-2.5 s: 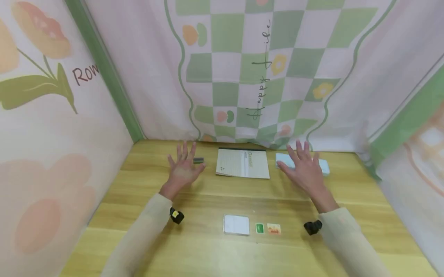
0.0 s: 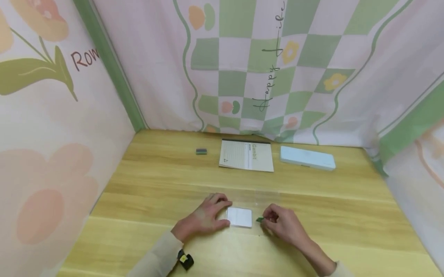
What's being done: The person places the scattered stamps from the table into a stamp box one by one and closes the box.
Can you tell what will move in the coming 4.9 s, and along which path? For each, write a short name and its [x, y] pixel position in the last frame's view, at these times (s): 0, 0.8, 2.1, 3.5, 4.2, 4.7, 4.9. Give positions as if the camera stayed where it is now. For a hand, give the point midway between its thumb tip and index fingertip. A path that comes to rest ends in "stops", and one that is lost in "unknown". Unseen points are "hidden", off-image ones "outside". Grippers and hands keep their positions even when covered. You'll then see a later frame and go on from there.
green stamp: [260, 220] [239, 211] [231, 209] [233, 213] stops
right hand: [272, 221] [250, 210] [244, 211] [242, 208] [241, 208] [247, 205] [251, 208]

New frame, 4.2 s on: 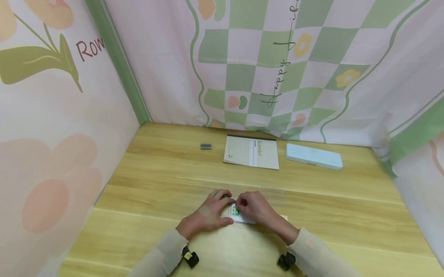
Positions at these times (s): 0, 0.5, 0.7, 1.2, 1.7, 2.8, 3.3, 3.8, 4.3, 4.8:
orange stamp: [284, 218] [284, 218] [284, 218] [284, 218] [280, 219] [277, 218] [264, 214] [248, 215] stops
right hand: [245, 206] [252, 203] [256, 206] [288, 202] [294, 218] [289, 217] [277, 210] [263, 211] stops

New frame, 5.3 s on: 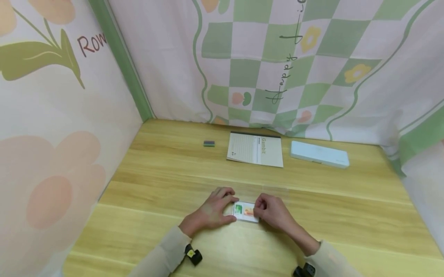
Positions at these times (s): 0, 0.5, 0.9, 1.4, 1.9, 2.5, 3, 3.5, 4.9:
clear plastic box lid: [277, 192] [277, 192] [277, 192] [265, 196] [247, 208] stops
right hand: [264, 209] [268, 205] [287, 193] [280, 199] [261, 211] [257, 212] stops

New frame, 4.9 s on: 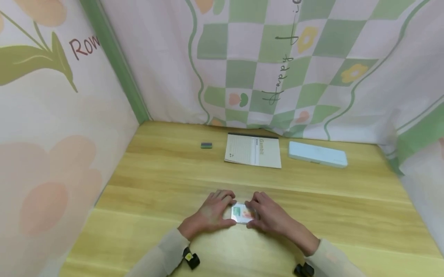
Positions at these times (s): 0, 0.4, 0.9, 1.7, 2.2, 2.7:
green stamp: [237, 211] [237, 211] [238, 213] [244, 193] stops
orange stamp: [247, 213] [247, 213] [249, 216] [254, 196] stops
white stamp box base: [243, 214] [243, 215] [245, 216] [251, 196] stops
clear plastic box lid: [243, 212] [243, 213] [245, 214] [251, 194] stops
left hand: [245, 212] [245, 213] [246, 214] [253, 194] [253, 192] [230, 140]
right hand: [255, 213] [257, 215] [259, 217] [265, 196] [266, 194] [305, 145]

